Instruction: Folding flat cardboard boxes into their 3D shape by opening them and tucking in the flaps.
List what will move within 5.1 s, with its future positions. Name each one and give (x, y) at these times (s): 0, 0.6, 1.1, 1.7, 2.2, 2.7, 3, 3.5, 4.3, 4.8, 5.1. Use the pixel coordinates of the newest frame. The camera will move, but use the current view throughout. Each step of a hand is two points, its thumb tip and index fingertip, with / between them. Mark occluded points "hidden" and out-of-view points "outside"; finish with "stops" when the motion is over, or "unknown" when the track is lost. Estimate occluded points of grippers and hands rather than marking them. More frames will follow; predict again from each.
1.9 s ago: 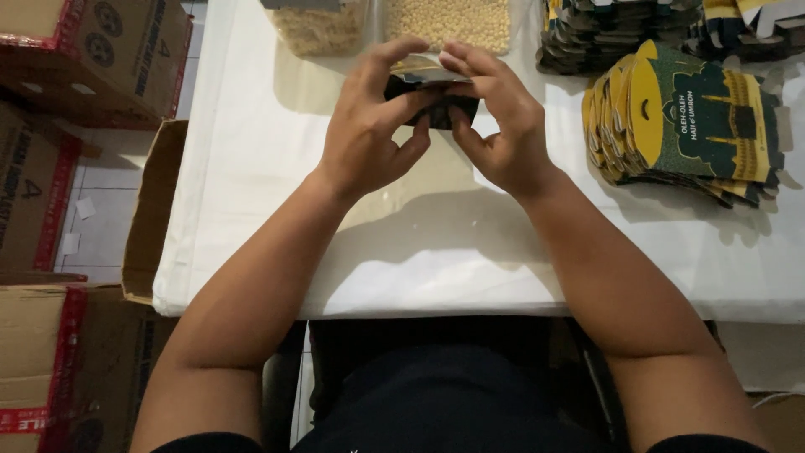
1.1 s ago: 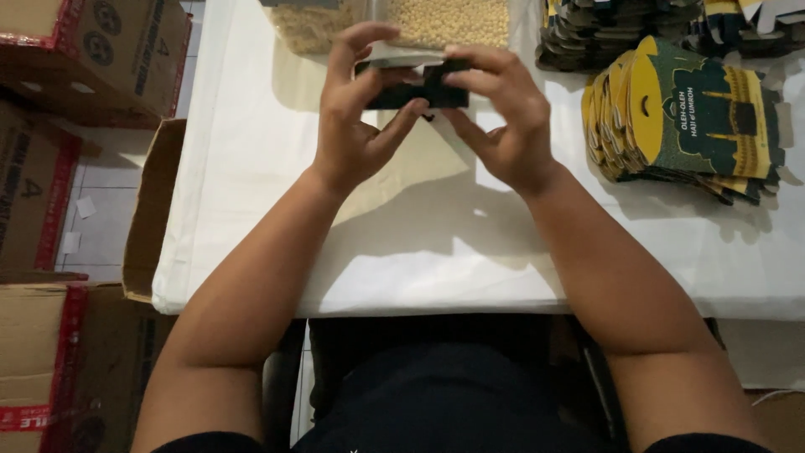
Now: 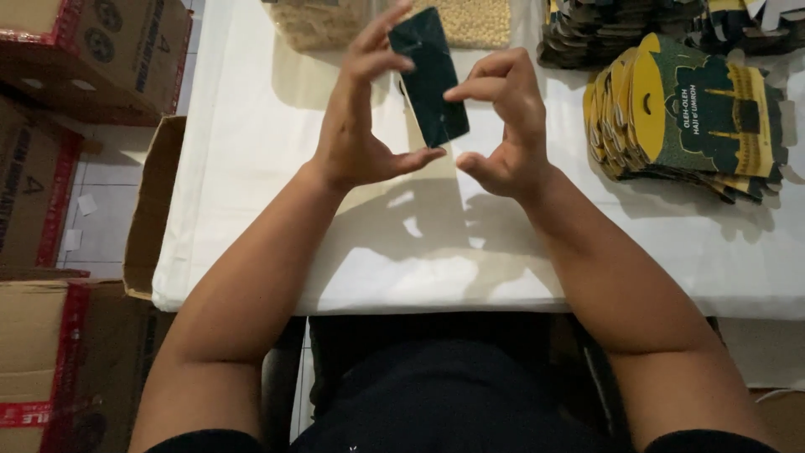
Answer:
green and yellow cardboard gift box: (429, 79) (448, 106) (445, 101) (431, 80) (443, 96) (443, 93) (428, 38) (459, 77) (408, 62) (441, 95) (424, 78)
left hand: (447, 146)/(410, 66) (450, 155)/(431, 110) (448, 155)/(426, 102) (418, 98)/(410, 39) (453, 139)/(420, 50) (434, 116)/(429, 60) (371, 56)/outside (431, 103)/(367, 5) (420, 97)/(349, 8) (430, 126)/(420, 41) (443, 127)/(388, 12)
right hand: (463, 164)/(451, 97) (442, 122)/(471, 56) (454, 115)/(471, 48) (459, 106)/(486, 35) (442, 145)/(475, 39) (452, 116)/(469, 52) (463, 80)/outside (481, 66)/(524, 9) (487, 59)/(487, 63) (511, 110)/(467, 78) (482, 100)/(493, 76)

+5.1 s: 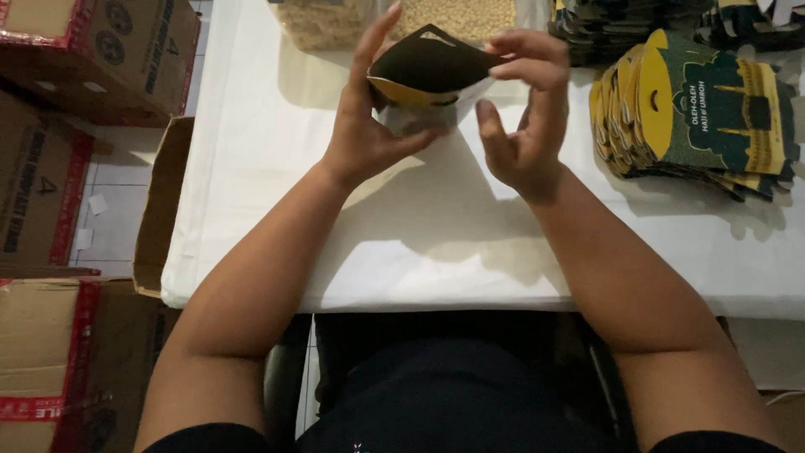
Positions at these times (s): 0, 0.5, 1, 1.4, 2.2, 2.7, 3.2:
green and yellow cardboard gift box: (428, 78) (425, 83) (429, 81) (427, 83) (437, 93) (434, 90) (434, 66)
left hand: (447, 127)/(391, 12) (386, 80)/(385, 31) (415, 93)/(388, 76) (414, 94)/(383, 77) (417, 93)/(407, 89) (413, 82)/(404, 80) (411, 91)/(384, 10)
right hand: (485, 99)/(496, 75) (460, 95)/(467, 58) (467, 83)/(474, 48) (469, 83)/(475, 49) (450, 101)/(460, 57) (483, 76)/(465, 50) (462, 79)/(490, 12)

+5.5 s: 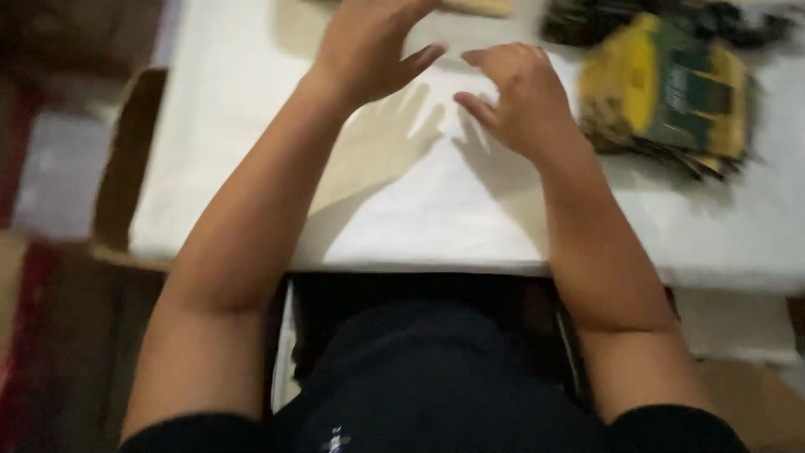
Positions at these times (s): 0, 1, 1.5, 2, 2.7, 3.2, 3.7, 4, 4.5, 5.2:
green and yellow cardboard gift box: (689, 91) (689, 91) (425, 19) (446, 4) (454, 8) (471, 24) (482, 30) (470, 24) (461, 20) (473, 28)
left hand: (439, 46)/(447, 7) (446, 73)/(451, 39) outside (433, 18)/outside (469, 69)/outside (462, 64)/(467, 12) (470, 56)/(468, 20) (459, 41)/(452, 9) (441, 21)/(444, 0) (473, 53)/(480, 12)

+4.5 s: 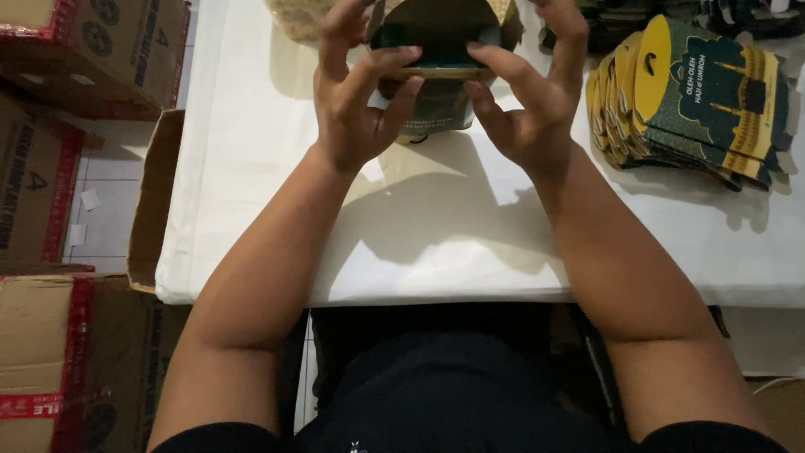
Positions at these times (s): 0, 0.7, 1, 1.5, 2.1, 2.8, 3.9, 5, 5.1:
green and yellow cardboard gift box: (440, 63) (452, 70) (449, 72) (444, 70) (452, 67) (459, 55) (454, 73) (452, 62) (455, 54)
left hand: (413, 72)/(413, 53) (446, 103)/(448, 63) (438, 94)/(440, 59) (436, 104)/(432, 85) (416, 104)/(420, 58) (417, 80)/(408, 27) (457, 113)/(440, 86) (437, 88)/(416, 42) (428, 79)/(411, 37)
right hand: (474, 75)/(476, 51) (468, 100)/(487, 58) (454, 91)/(459, 74) (448, 98)/(449, 90) (444, 125)/(472, 75) (501, 64)/(504, 26) (477, 106)/(467, 84) (467, 158)/(472, 77) (497, 132)/(512, 57)

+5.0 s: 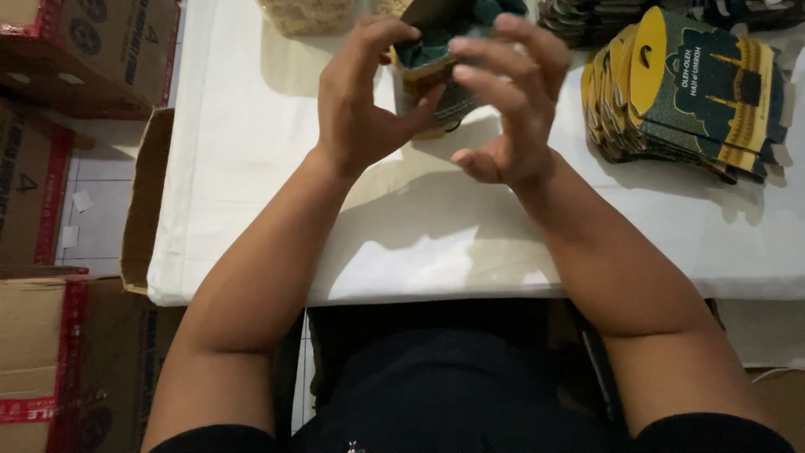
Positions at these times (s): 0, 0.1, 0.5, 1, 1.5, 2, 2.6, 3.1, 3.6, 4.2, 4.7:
green and yellow cardboard gift box: (447, 57) (449, 49) (454, 49) (461, 57) (463, 57) (464, 55) (443, 64) (431, 75) (422, 64) (435, 30) (422, 48)
left hand: (431, 84)/(409, 37) (422, 74)/(404, 31) (419, 73)/(410, 45) (419, 80)/(430, 54) (436, 84)/(419, 70) (433, 79)/(416, 70) (434, 82)/(440, 66) (423, 93)/(442, 76) (433, 79)/(426, 71) (409, 50)/(391, 21) (387, 47)/(348, 2)
right hand: (462, 155)/(466, 72) (492, 128)/(506, 51) (494, 53)/(496, 44) (453, 63)/(459, 55) (460, 60)/(466, 56) (456, 67)/(470, 70) (479, 64)/(454, 39) (451, 72)/(445, 51) (435, 92)/(442, 45) (478, 52)/(490, 21) (435, 110)/(476, 35)

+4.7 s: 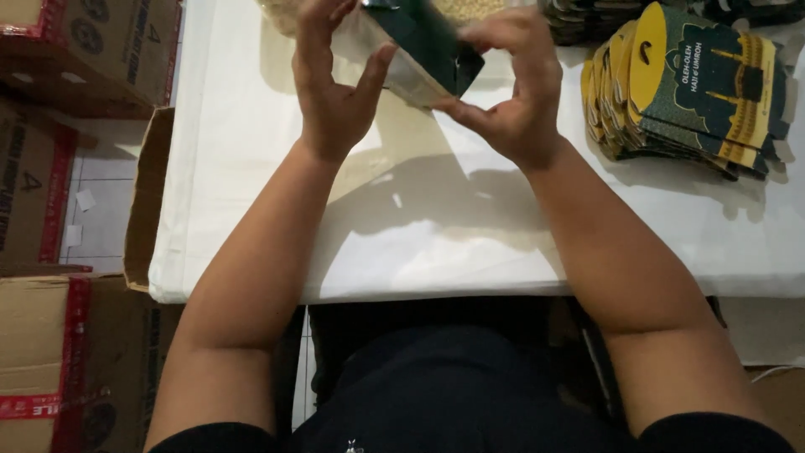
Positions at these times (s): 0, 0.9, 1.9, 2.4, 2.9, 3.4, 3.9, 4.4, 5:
green and yellow cardboard gift box: (421, 45) (455, 74) (453, 57) (435, 45) (439, 82) (435, 77) (429, 11) (476, 46) (418, 48)
left hand: (387, 44)/outside (464, 131)/(439, 65) (462, 130)/(434, 42) (414, 82)/outside (430, 125)/(414, 51) (440, 118)/(411, 45) (390, 32)/outside (409, 53)/outside (443, 97)/outside
right hand: (435, 107)/(475, 31) (458, 110)/(498, 12) (453, 94)/outside (444, 71)/(480, 14) (443, 114)/(469, 48) (444, 106)/(468, 47) (483, 41)/(626, 0) (508, 30)/outside (473, 66)/(472, 7)

